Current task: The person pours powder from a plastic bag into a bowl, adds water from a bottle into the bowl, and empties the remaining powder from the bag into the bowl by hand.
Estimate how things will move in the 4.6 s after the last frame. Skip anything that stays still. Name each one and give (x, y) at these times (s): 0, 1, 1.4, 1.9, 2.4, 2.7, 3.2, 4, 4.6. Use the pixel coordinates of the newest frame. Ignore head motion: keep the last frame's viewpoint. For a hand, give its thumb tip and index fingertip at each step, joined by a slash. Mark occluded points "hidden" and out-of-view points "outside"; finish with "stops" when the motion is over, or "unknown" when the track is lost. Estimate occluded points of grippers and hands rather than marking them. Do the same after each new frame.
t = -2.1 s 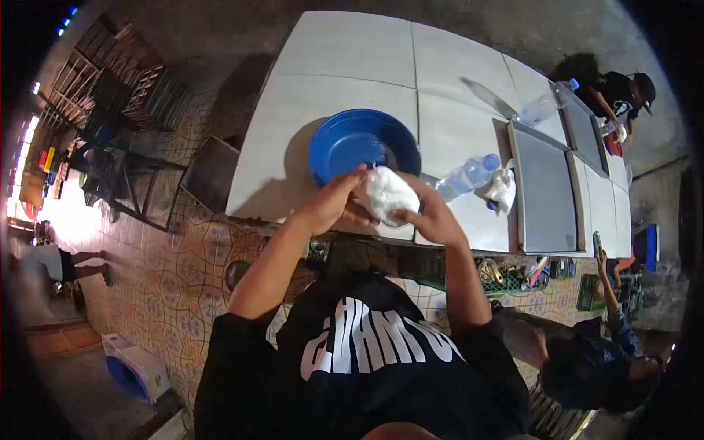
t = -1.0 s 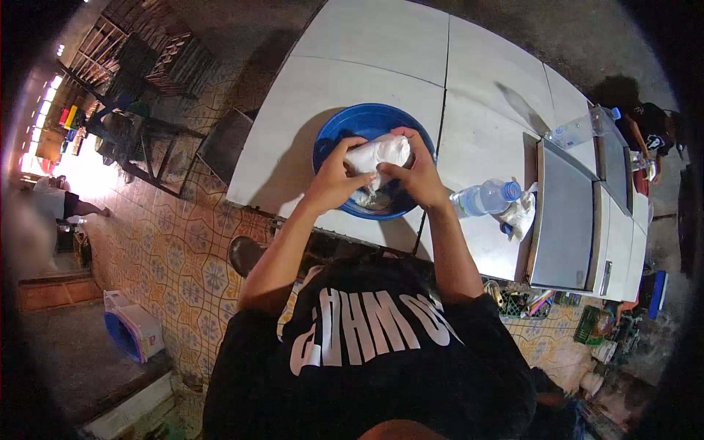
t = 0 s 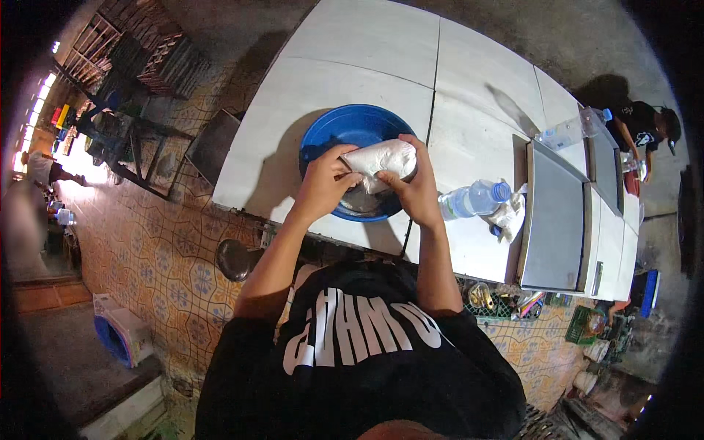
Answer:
plastic bag of white powder: (381, 162) (388, 167) (387, 169) (387, 175) (385, 177) stops
left hand: (359, 175)/(354, 152) (357, 180)/(363, 152) (357, 182)/(371, 152) (356, 182)/(377, 156) (355, 183)/(379, 156) (352, 187)/(373, 159) (353, 183)/(372, 157) (362, 194)/(379, 158) (356, 183)/(373, 159)
right hand: (379, 176)/(399, 140) (381, 182)/(413, 146) (377, 188)/(416, 148) (376, 188)/(412, 160) (370, 192)/(413, 159) (370, 191)/(410, 159) (368, 189)/(404, 161) (367, 197)/(407, 164) (370, 194)/(410, 162)

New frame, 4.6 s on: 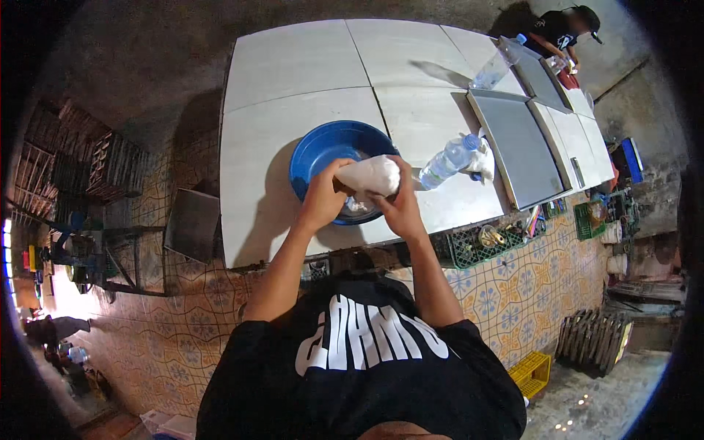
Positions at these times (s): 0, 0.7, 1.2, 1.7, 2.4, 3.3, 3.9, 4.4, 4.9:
left hand: (351, 192)/(355, 165) (361, 195)/(357, 158) (363, 198)/(363, 160) (350, 193)/(353, 170) (350, 195)/(349, 186) (352, 196)/(357, 185) (348, 191)/(352, 176) (354, 194)/(351, 181) (347, 196)/(344, 179)
right hand: (368, 195)/(389, 154) (372, 191)/(397, 151) (377, 194)/(399, 152) (373, 192)/(400, 158) (373, 190)/(393, 161) (379, 198)/(401, 173) (383, 184)/(402, 155) (366, 188)/(393, 147) (362, 187)/(380, 157)

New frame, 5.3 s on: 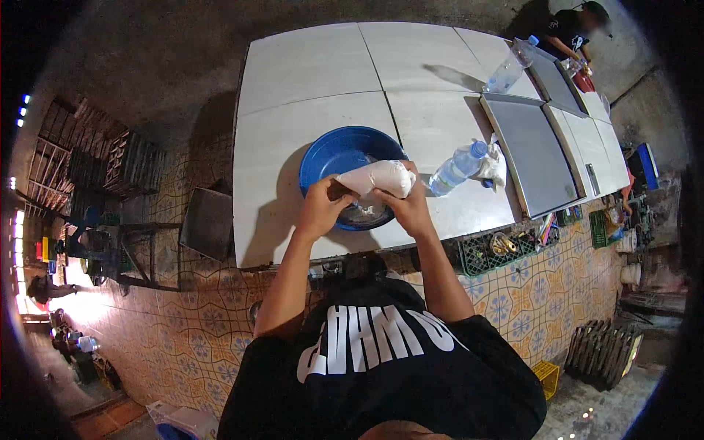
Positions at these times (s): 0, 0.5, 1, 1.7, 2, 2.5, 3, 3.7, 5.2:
plastic bag of white powder: (377, 179) (377, 184) (379, 185) (392, 186) (400, 189) (396, 190) (390, 186) (381, 182) (385, 175)
left hand: (356, 197)/(353, 181) (353, 203)/(353, 176) (370, 209)/(366, 170) (363, 186)/(363, 169) (369, 203)/(372, 192) (365, 207)/(369, 195) (363, 204)/(364, 198) (359, 198)/(361, 187) (363, 194)/(361, 187)
right hand: (371, 194)/(390, 164) (368, 201)/(388, 162) (369, 198)/(388, 165) (390, 195)/(410, 170) (396, 199)/(417, 173) (396, 199)/(415, 174) (386, 193)/(407, 167) (374, 197)/(397, 159) (387, 181)/(397, 153)

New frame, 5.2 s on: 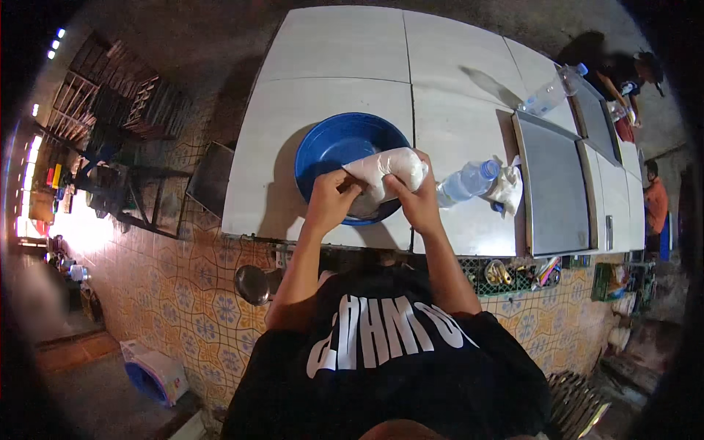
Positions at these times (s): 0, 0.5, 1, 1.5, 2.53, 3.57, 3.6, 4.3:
left hand: (359, 186)/(360, 178) (352, 180)/(346, 174) (349, 184)/(346, 175) (355, 195)/(358, 184) (370, 203)/(370, 153) (364, 191)/(360, 160) (364, 191)/(360, 159) (352, 185)/(349, 158)
right hand: (385, 179)/(405, 152) (371, 174)/(391, 141) (371, 175)/(395, 146) (369, 190)/(401, 162) (387, 205)/(401, 169) (369, 190)/(389, 154) (370, 187)/(388, 154) (368, 184)/(383, 160)

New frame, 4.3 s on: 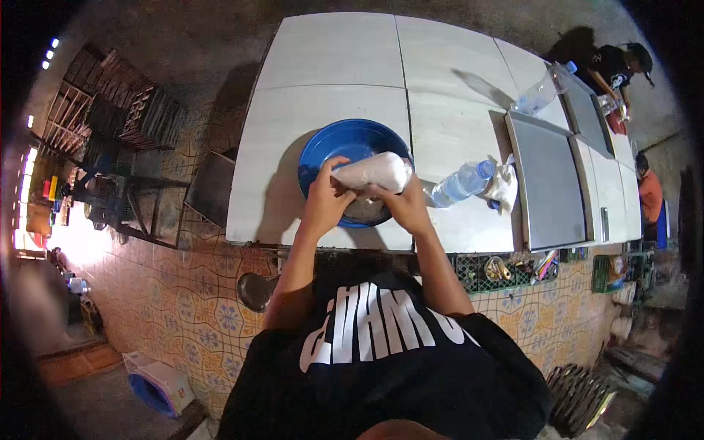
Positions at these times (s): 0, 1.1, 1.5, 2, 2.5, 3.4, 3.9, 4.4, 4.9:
plastic bag of white powder: (374, 174) (376, 177) (386, 174) (386, 159) (385, 170) (403, 207) (407, 208) (408, 204) (404, 211)
left hand: (354, 190)/(350, 164) (356, 196)/(355, 187) (358, 195)/(356, 188) (363, 165)/(364, 160) (360, 161)/(364, 153) (398, 173)/(398, 169) (401, 163)/(398, 166) (407, 172)/(413, 160) (402, 184)/(401, 178)
right hand: (369, 188)/(383, 164) (379, 180)/(382, 175) (391, 170)/(393, 163) (397, 171)/(403, 149) (384, 183)/(388, 167) (406, 211)/(408, 204) (403, 211)/(407, 195) (407, 201)/(411, 185) (406, 212)/(414, 196)

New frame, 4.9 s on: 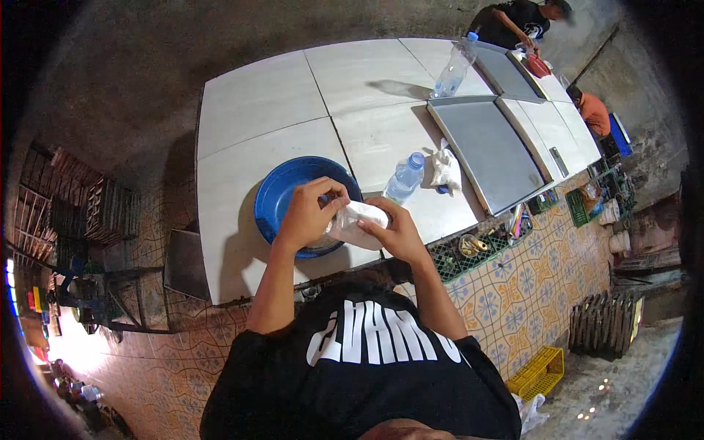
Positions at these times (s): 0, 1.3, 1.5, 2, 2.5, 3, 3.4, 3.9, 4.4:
plastic bag of white powder: (359, 224) (346, 233) (340, 230) (330, 226) (334, 230) (344, 235) (348, 242) (345, 240) (331, 235)
left hand: (347, 202)/(345, 197) (341, 211)/(336, 209) (334, 210)/(331, 208) (321, 207)/(318, 208) (323, 209)/(318, 203) (330, 205)/(327, 199) (340, 216)/(338, 210) (338, 213)/(333, 213) (323, 212)/(322, 213)
right hand: (360, 225)/(363, 209) (336, 222)/(340, 209) (332, 218)/(337, 208) (321, 214)/(325, 206) (323, 216)/(326, 205) (333, 221)/(334, 211) (342, 225)/(342, 218) (343, 225)/(343, 220) (330, 223)/(332, 216)

